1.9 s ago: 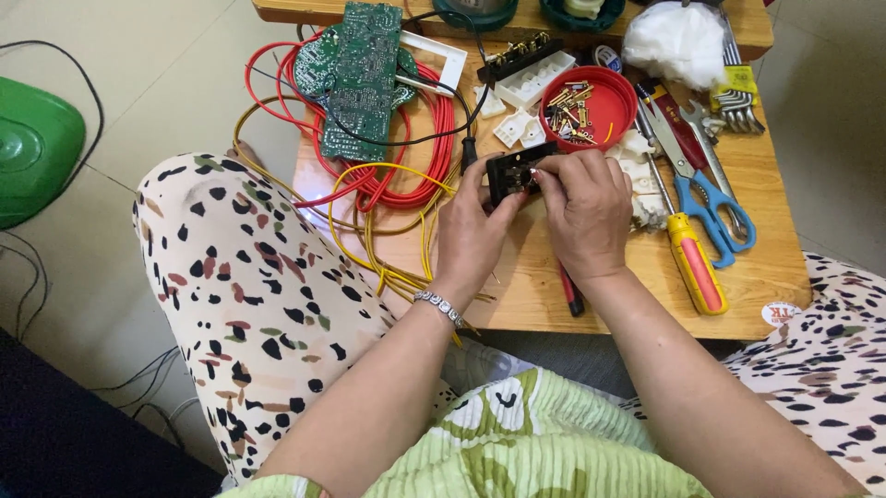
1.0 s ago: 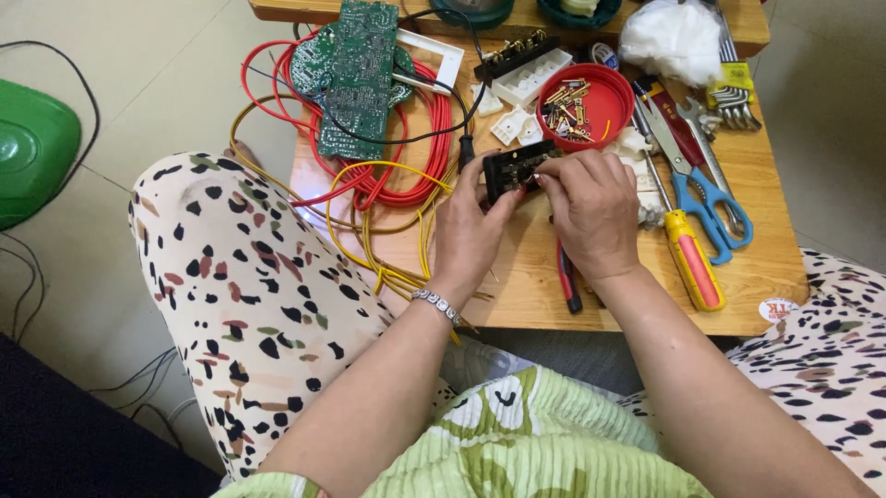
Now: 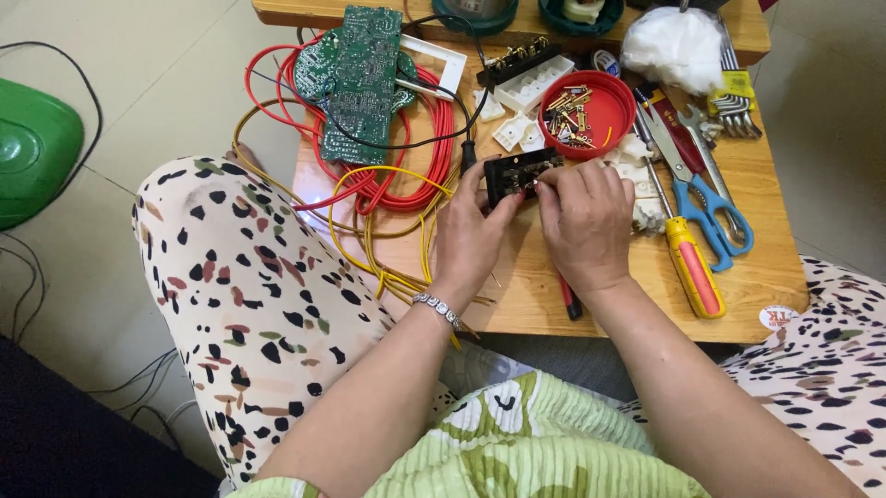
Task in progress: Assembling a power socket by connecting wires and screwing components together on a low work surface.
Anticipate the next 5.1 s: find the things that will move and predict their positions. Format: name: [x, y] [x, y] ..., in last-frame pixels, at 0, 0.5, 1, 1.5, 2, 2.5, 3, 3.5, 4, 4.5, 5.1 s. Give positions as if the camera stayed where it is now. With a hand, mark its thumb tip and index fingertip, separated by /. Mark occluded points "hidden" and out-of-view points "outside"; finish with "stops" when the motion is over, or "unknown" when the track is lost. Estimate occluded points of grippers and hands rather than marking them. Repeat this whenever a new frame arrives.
left hand: [518, 199]/[495, 164] [517, 200]/[494, 164] [516, 197]/[490, 163] [510, 203]/[489, 157] [512, 205]/[494, 158] [513, 203]/[492, 162] [515, 207]/[494, 163] [513, 208]/[498, 159] [509, 193]/[483, 146] [510, 195]/[483, 145] [514, 198]/[491, 145]
right hand: [540, 183]/[543, 179] [537, 189]/[542, 185] [533, 197]/[539, 193] [536, 201]/[539, 199] [539, 201]/[540, 201] [536, 202]/[537, 202] [535, 203]/[534, 203] [532, 200]/[528, 201] [558, 184]/[556, 178] [527, 189]/[534, 180] [525, 186]/[530, 182]

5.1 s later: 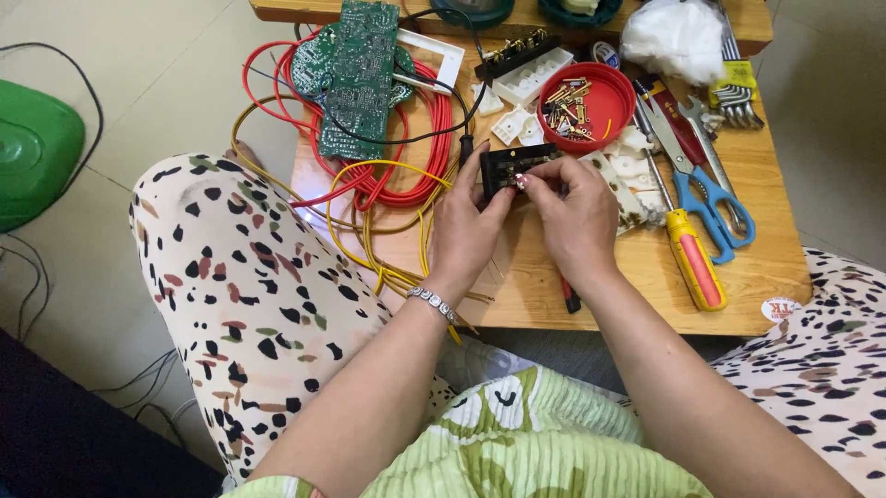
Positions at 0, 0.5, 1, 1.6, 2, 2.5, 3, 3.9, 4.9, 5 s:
small orange tester screwdriver: hidden hidden hidden hidden [580, 232] [576, 227] [553, 235] [541, 216] [550, 230] [546, 223]
left hand: [514, 194]/[490, 141] [533, 194]/[487, 145] [527, 185]/[483, 152] [504, 180]/[469, 144] [493, 180]/[460, 138] [491, 179]/[454, 132] [492, 178]/[456, 130] [496, 180]/[462, 127] stops
right hand: [525, 182]/[530, 178] [546, 193]/[537, 181] [546, 202]/[533, 183] [560, 204]/[555, 181] [565, 241]/[590, 207] [571, 240]/[584, 234] [539, 236]/[551, 224] [540, 224]/[543, 220] [557, 220]/[544, 225] [553, 223]/[542, 225]

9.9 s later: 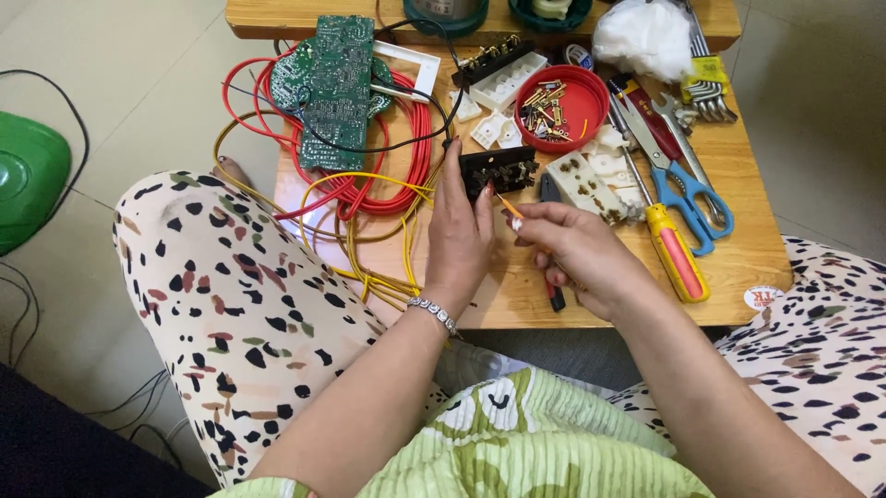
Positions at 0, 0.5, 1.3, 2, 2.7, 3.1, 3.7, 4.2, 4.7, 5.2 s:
black power socket: [497, 170] [496, 171] [496, 171] [497, 169] [495, 172] [485, 171] [488, 172] [490, 172] [503, 211] [524, 184]
small orange tester screwdriver: [526, 225] [539, 239] [540, 240] [541, 239] [538, 238] [542, 223] [518, 241] [480, 241] stops
left hand: [483, 192]/[456, 140] [486, 190]/[457, 140] [484, 191]/[457, 141] [485, 190]/[457, 138] [483, 190]/[455, 139] [478, 179]/[438, 144] [471, 176]/[442, 147] [457, 175]/[441, 140] [449, 163]/[465, 150] [454, 169]/[465, 153]
right hand: [519, 223]/[519, 210] [530, 219]/[518, 216] [534, 215]/[519, 213] [532, 213]/[516, 215] [528, 210]/[516, 217] [530, 239]/[543, 217] [513, 244]/[538, 202] [519, 227]/[532, 198] [537, 202]/[529, 211] [546, 200]/[540, 192]

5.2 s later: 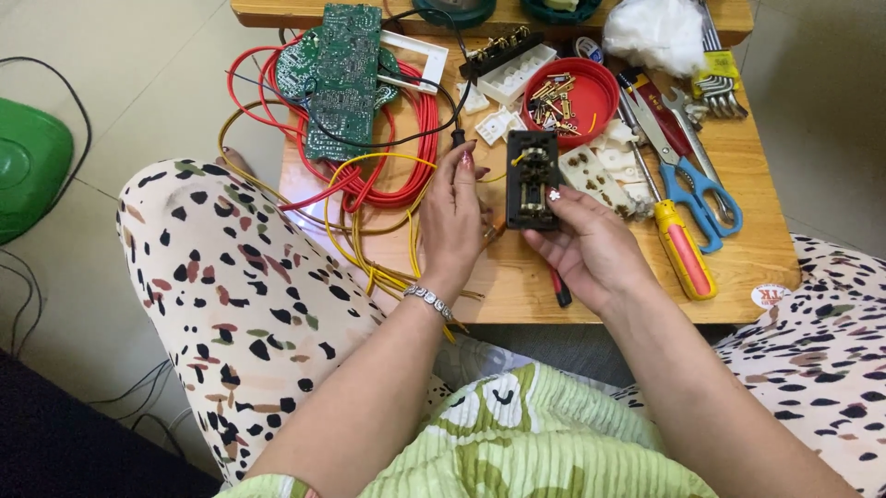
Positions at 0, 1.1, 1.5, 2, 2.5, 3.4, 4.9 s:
black power socket: [532, 180] [460, 171] [459, 168] [483, 178] [493, 179] [499, 183] [520, 179]
short yellow wire: hidden [494, 236] [484, 229] [531, 195] [522, 197] [531, 210] [530, 205]
left hand: [462, 164]/[472, 148] [431, 157]/[451, 156] [429, 158]/[452, 159] [457, 159]/[475, 162] [484, 157]/[491, 158] [467, 145]/[498, 172] [513, 181]/[517, 165]
right hand: [554, 196]/[548, 188] [511, 225]/[504, 206] [495, 250]/[481, 238] [537, 187]/[540, 182] [531, 189]/[537, 187] [533, 187]/[530, 188] [539, 188]/[538, 184]

